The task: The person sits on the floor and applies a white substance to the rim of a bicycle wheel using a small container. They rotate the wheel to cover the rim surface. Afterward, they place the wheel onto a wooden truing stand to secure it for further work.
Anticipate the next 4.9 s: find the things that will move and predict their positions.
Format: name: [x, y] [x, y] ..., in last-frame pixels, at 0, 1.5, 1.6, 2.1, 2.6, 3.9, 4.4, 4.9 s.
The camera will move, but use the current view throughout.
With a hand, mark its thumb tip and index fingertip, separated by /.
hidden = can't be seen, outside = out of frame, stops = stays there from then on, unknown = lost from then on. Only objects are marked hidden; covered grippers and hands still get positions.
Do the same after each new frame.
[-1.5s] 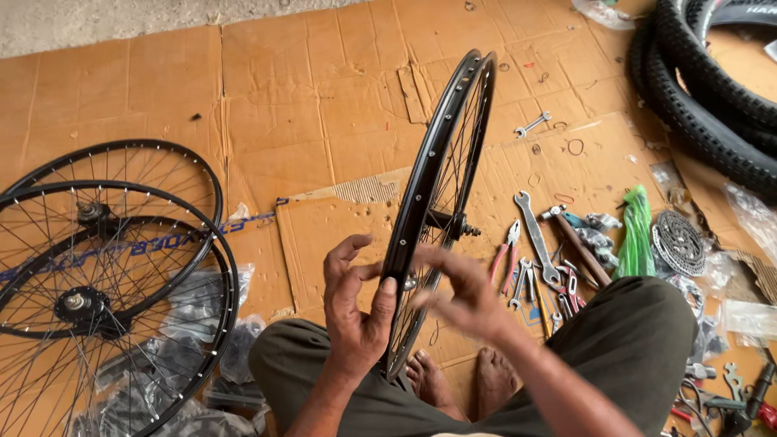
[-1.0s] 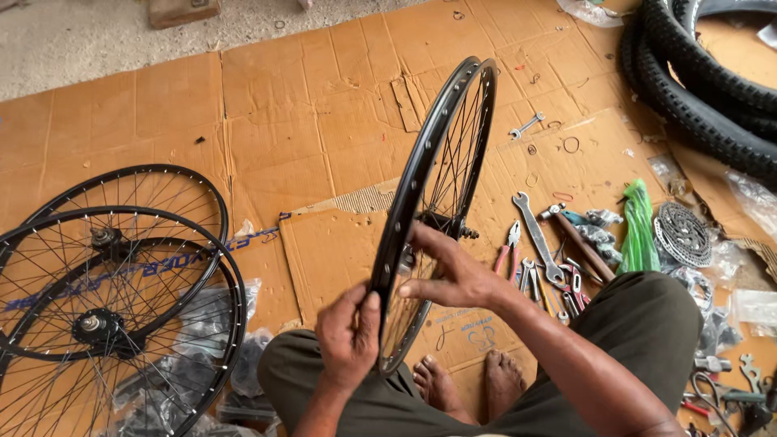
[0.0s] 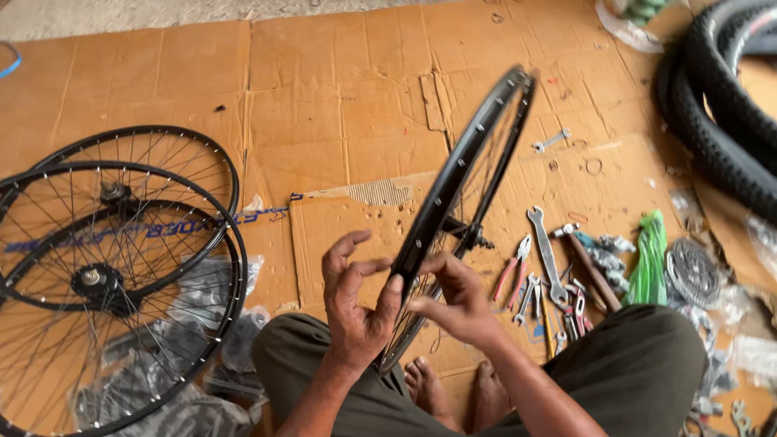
black spoked bicycle wheel: [456, 226] [444, 224] [443, 223] [449, 224] [457, 228] [462, 234] [483, 234] [482, 238]
left hand: [399, 278]/[389, 264] [383, 291]/[383, 262] [388, 289]/[388, 259] [405, 283]/[405, 254] [427, 289]/[426, 281] [438, 286]/[418, 269] [451, 297]/[461, 261] [437, 293]/[422, 261]
right hand: [406, 292]/[407, 266] [400, 276]/[394, 268] [405, 277]/[397, 266] [414, 288]/[421, 267] [443, 305]/[421, 271] [462, 279]/[449, 266] [436, 286]/[436, 271] [448, 273]/[447, 263]

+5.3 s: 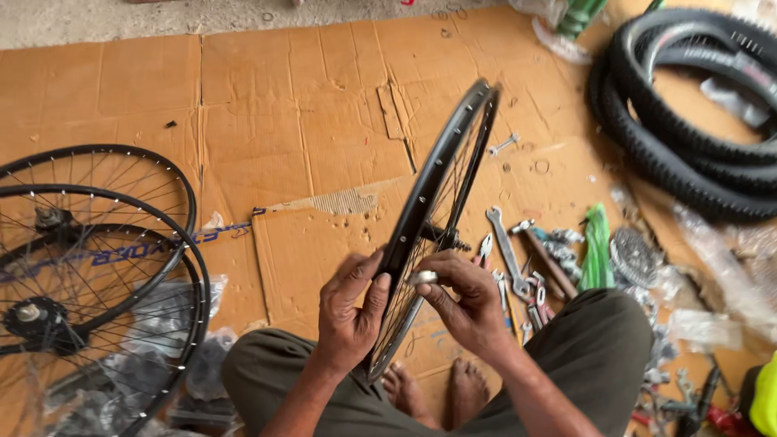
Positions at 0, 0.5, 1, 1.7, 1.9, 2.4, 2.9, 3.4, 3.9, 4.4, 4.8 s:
black spoked bicycle wheel: [435, 233] [437, 231] [436, 228] [440, 227] [441, 226] [435, 224] [442, 223] [457, 218] [453, 216] [473, 223] [477, 227]
small round silver spoke wrench: [424, 278] [398, 276] [389, 275] [399, 279] [401, 279] [398, 277] [416, 264] [434, 251] [452, 237] [454, 287] [442, 290]
left hand: [387, 276]/[387, 248] [376, 284]/[379, 257] [369, 286]/[370, 255] [391, 283]/[395, 268] [377, 294]/[362, 266] [374, 281]/[375, 246] [418, 270]/[410, 241] [433, 271]/[424, 245] [418, 274]/[415, 247] [437, 276]/[433, 252] [427, 291]/[425, 264]
right hand: [419, 287]/[416, 272] [398, 284]/[392, 263] [385, 282]/[383, 267] [392, 302]/[380, 271] [395, 277]/[386, 252] [403, 289]/[412, 269] [414, 262]/[426, 252] [421, 268]/[420, 238] [437, 254]/[441, 241] [438, 284]/[443, 262] [443, 298]/[420, 279]

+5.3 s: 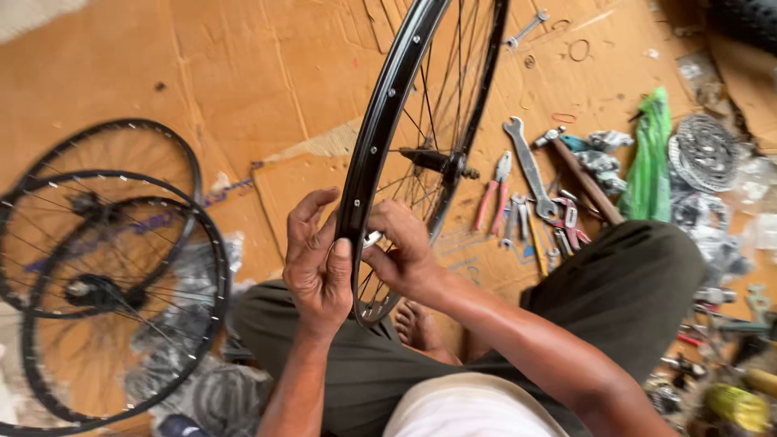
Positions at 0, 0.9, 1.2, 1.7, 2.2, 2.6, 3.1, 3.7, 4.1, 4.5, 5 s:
black spoked bicycle wheel: [425, 158] [425, 162] [432, 161] [452, 160] [458, 166] [455, 164] [444, 161] [440, 172] [441, 176] [441, 175] [438, 162]
small round silver spoke wrench: [373, 238] [366, 230] [358, 233] [389, 238] [384, 243] [381, 246] [381, 235] [373, 245] [366, 253] [356, 272] [366, 225]
left hand: [345, 240]/[348, 209] [327, 242]/[326, 209] [332, 239]/[326, 203] [369, 237]/[354, 206] [383, 261]/[374, 247] [367, 251]/[367, 205] [353, 266]/[356, 244] [336, 256]/[336, 222] [342, 267]/[343, 231] [337, 263]/[336, 223] [334, 261]/[335, 234]
right hand: [356, 243]/[354, 217] [367, 245]/[375, 219] [351, 240]/[347, 214] [370, 241]/[385, 227] [402, 256]/[367, 230] [370, 257]/[372, 236] [375, 237]/[365, 221] [375, 261]/[380, 228] [365, 262]/[355, 249] [350, 280]/[347, 244] [361, 229]/[369, 215]

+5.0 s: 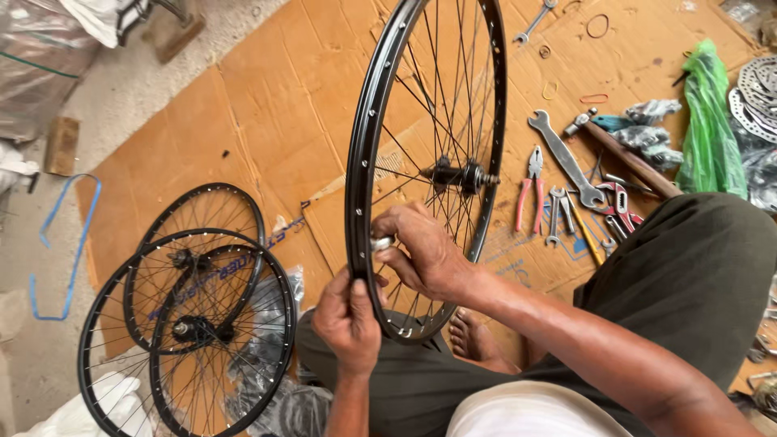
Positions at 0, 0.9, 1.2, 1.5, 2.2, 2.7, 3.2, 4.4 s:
small round silver spoke wrench: [381, 243] [380, 270] [380, 275] [393, 269] [381, 270] [379, 284] [402, 274] hidden
left hand: [360, 279]/[359, 255] [360, 281]/[362, 273] [357, 278]/[361, 248] [371, 273]/[364, 245] [353, 283]/[353, 253] [353, 289]/[353, 257] [378, 276]/[372, 243] [403, 260]/[383, 228]
right hand: [378, 247]/[381, 233] [384, 266]/[367, 262] [363, 288]/[361, 264] [393, 271]/[377, 253] [387, 282]/[380, 256] [381, 302]/[385, 302] [402, 278]/[392, 257] [428, 240]/[429, 225]

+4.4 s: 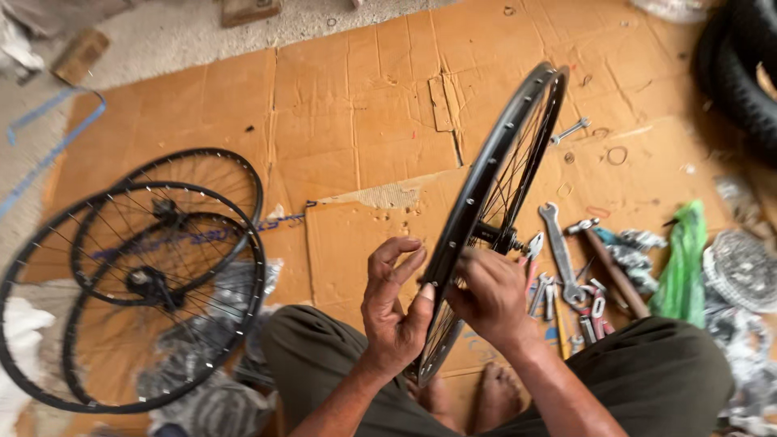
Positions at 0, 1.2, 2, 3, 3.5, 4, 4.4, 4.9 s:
small round silver spoke wrench: hidden [424, 273] [420, 248] [407, 290] [412, 291] [420, 272] [398, 274] [428, 297]
left hand: [428, 288]/[423, 252] [388, 303]/[394, 286] [376, 293]/[379, 266] [388, 291]/[394, 263] [390, 291]/[395, 261] [381, 291]/[379, 276] [381, 283]/[386, 247] [410, 286]/[407, 274]
right hand: [445, 279]/[454, 265] [415, 289]/[407, 263] [420, 262]/[430, 246] [412, 304]/[404, 278] [404, 302]/[416, 276] [415, 299]/[429, 283] [396, 285]/[394, 263] [422, 301]/[411, 271]

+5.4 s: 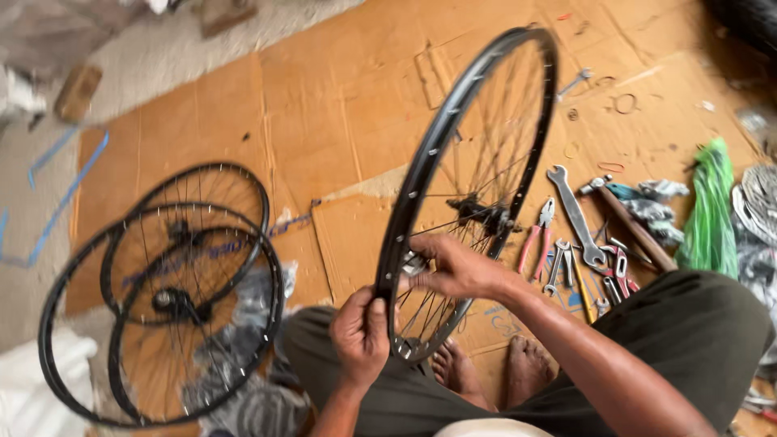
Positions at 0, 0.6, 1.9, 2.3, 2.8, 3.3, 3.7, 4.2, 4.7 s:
black spoked bicycle wheel: [474, 209] [481, 207] [490, 202] [478, 206] [482, 208] [485, 206] [484, 207] [487, 209] [477, 208]
small round silver spoke wrench: [414, 263] [405, 276] [428, 277] [422, 243] hidden hidden hidden [432, 273] [425, 261]
left hand: [382, 295]/[387, 282] [386, 289]/[392, 261] [409, 274]/[409, 248] [392, 281]/[397, 261] [394, 274]/[395, 243] [422, 266]/[412, 246] [421, 276]/[427, 262] [393, 284]/[392, 265] [380, 287]/[384, 264]
right hand: [404, 284]/[397, 262] [405, 281]/[398, 266] [422, 285]/[416, 262] [420, 262]/[419, 236] [410, 263]/[405, 244] [427, 276]/[433, 263] [419, 283]/[408, 263] [428, 282]/[407, 259] [416, 278]/[428, 256]

